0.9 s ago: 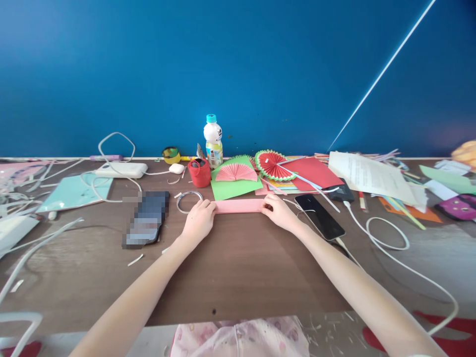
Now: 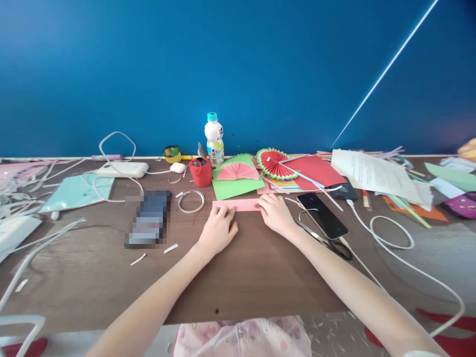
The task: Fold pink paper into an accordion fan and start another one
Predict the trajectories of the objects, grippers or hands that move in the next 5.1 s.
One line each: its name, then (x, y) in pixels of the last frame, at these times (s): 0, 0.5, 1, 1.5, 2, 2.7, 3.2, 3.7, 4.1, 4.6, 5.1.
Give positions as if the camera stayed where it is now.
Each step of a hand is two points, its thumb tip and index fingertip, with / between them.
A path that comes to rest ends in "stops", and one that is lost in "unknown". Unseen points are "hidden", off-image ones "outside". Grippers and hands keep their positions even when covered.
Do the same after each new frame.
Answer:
left hand: (234, 222)/(235, 208) (237, 223)/(237, 209) (227, 220)/(231, 212) (216, 210)/(215, 213) (217, 209)/(217, 213) (217, 209)/(216, 213) (216, 212)/(217, 216) (221, 226)/(222, 213) (237, 229)/(231, 216) (233, 228)/(235, 213) (231, 221)/(231, 216)
right hand: (262, 209)/(254, 209) (248, 221)/(236, 213) (267, 216)/(257, 214) (262, 208)/(262, 212) (262, 206)/(261, 208) (262, 204)/(264, 208) (261, 202)/(264, 202) (263, 213)/(248, 210) (247, 225)/(239, 213) (252, 223)/(243, 214) (272, 219)/(263, 215)

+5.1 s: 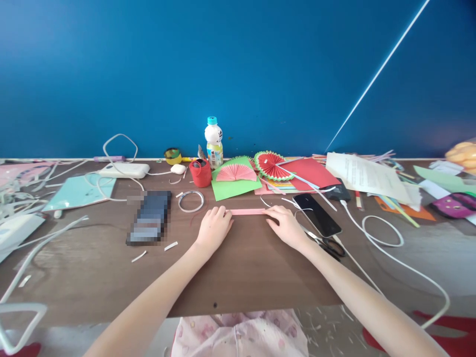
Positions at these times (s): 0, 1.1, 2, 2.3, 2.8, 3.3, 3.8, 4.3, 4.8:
pink paper strip: (242, 211) (251, 223) (253, 232) (254, 231) (226, 222) (239, 214) (238, 217) (234, 218) (234, 219)
left hand: (229, 220)/(229, 216) (246, 222)/(244, 237) (254, 226)/(250, 238) (255, 227)/(248, 237) (243, 217)/(240, 224) (228, 215)/(238, 211) (232, 218)/(236, 219) (242, 237)/(244, 221) (241, 239)/(238, 220)
right hand: (269, 218)/(260, 214) (268, 215)/(256, 222) (262, 222)/(253, 230) (263, 220)/(252, 230) (250, 218)/(246, 214) (260, 212)/(257, 216) (262, 212)/(260, 218) (257, 225)/(250, 222) (257, 229)/(244, 222)

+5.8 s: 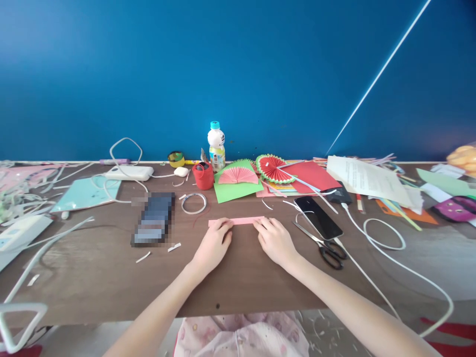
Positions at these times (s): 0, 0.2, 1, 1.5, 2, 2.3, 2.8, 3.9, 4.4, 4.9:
thin roll of double-sided tape: (194, 203) (194, 203) (194, 200) (230, 179) (234, 176) (234, 178) (237, 186) (241, 189) (232, 180) (190, 192)
short white piece of tape: hidden hidden hidden hidden hidden hidden hidden (245, 184) (248, 186) (262, 176)
left hand: (227, 232)/(234, 225) (230, 236)/(234, 225) (195, 207)/(197, 211) (225, 186)/(226, 191) (237, 184)/(241, 177) (241, 190)/(244, 177) (242, 189)/(244, 187) (236, 194)/(246, 197) (225, 184)/(234, 182) (201, 198)/(198, 196)
right hand: (263, 231)/(253, 223) (262, 231)/(253, 225) (261, 215)/(252, 214) (242, 185)/(235, 172) (244, 183)/(235, 173) (244, 184)/(239, 180) (245, 180)/(248, 182) (254, 175)/(260, 166) (260, 186)/(263, 175) (268, 168)/(271, 163)

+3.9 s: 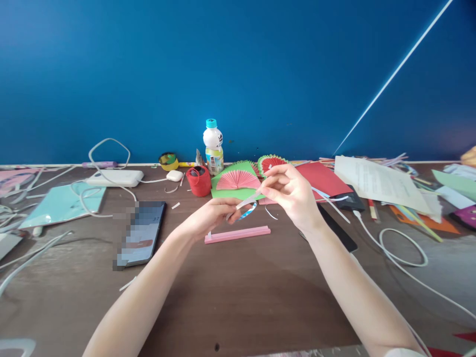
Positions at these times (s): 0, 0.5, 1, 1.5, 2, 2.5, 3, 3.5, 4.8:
thin roll of double-sided tape: (246, 209) (235, 198) (185, 202) (184, 205) stops
short white piece of tape: (250, 198) (255, 205) (271, 189) (260, 195) (248, 212) (246, 210) (246, 206) (243, 209) (244, 225)
left hand: (238, 209)/(251, 212) (225, 199)/(236, 194) (197, 208)/(194, 205) (196, 205)/(193, 207) (254, 216)/(248, 225) (251, 215)/(245, 224) (235, 197)/(239, 199) (239, 205)/(239, 211) (242, 206)/(240, 212)
right hand: (262, 189)/(268, 177) (271, 208)/(274, 191) (279, 180)/(282, 173) (267, 188)/(269, 178) (252, 196)/(251, 172) (251, 196)/(249, 198) (251, 199)/(249, 204) (248, 206)/(246, 211) (249, 208)/(249, 222)

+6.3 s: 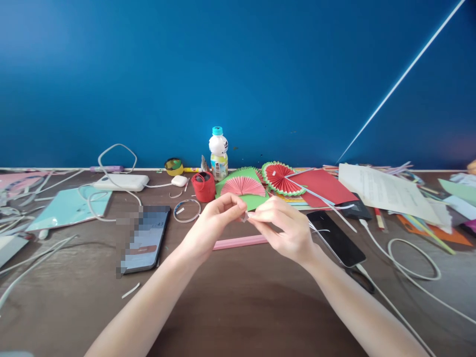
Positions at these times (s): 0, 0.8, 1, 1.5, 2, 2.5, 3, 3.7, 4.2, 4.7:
short white piece of tape: (245, 217) (241, 223) (241, 221) (245, 224) (247, 222) (246, 227) (244, 222) (242, 222) (239, 230) (248, 215)
left hand: (249, 205)/(245, 213) (244, 200)/(239, 206) (242, 198)/(238, 204) (247, 223)/(245, 208) (249, 222)/(251, 210) (254, 217)/(249, 205) (248, 210)/(244, 199) (244, 204)/(239, 196) (233, 196)/(231, 190) (221, 193)/(218, 179)
right hand: (255, 219)/(250, 223) (252, 228)/(249, 237) (252, 231)/(247, 238) (258, 220)/(257, 223) (255, 217)/(254, 217) (259, 226)/(248, 233) (254, 232)/(247, 240) (251, 237)/(246, 248) (252, 245)/(249, 255) (258, 205)/(263, 201)

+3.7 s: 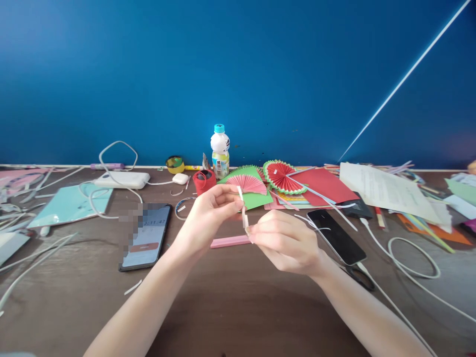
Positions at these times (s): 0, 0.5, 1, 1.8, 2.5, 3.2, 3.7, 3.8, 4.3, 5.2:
pink paper strip: (242, 240) (242, 240) (242, 240) (242, 240) (242, 240) (242, 240) (242, 240) (242, 240) (251, 239) (251, 239)
short white piece of tape: (245, 220) (242, 227) (250, 213) (261, 222) (260, 236) (263, 226) (257, 233) stops
left hand: (247, 202)/(242, 194) (236, 194)/(233, 188) (223, 191)/(220, 177) (252, 227)/(253, 199) (246, 228)/(251, 207) (253, 231)/(254, 208) (247, 232)/(254, 211) (246, 233)/(254, 212) (244, 233)/(254, 212) (245, 235)/(251, 205)
right hand: (255, 235)/(250, 245) (256, 243)/(253, 253) (261, 203)/(266, 200) (269, 214)/(272, 220) (271, 225)/(273, 232) (274, 219)/(273, 227) (269, 229)/(271, 236) (268, 229)/(271, 237) (269, 231)/(274, 236) (271, 233)/(273, 230)

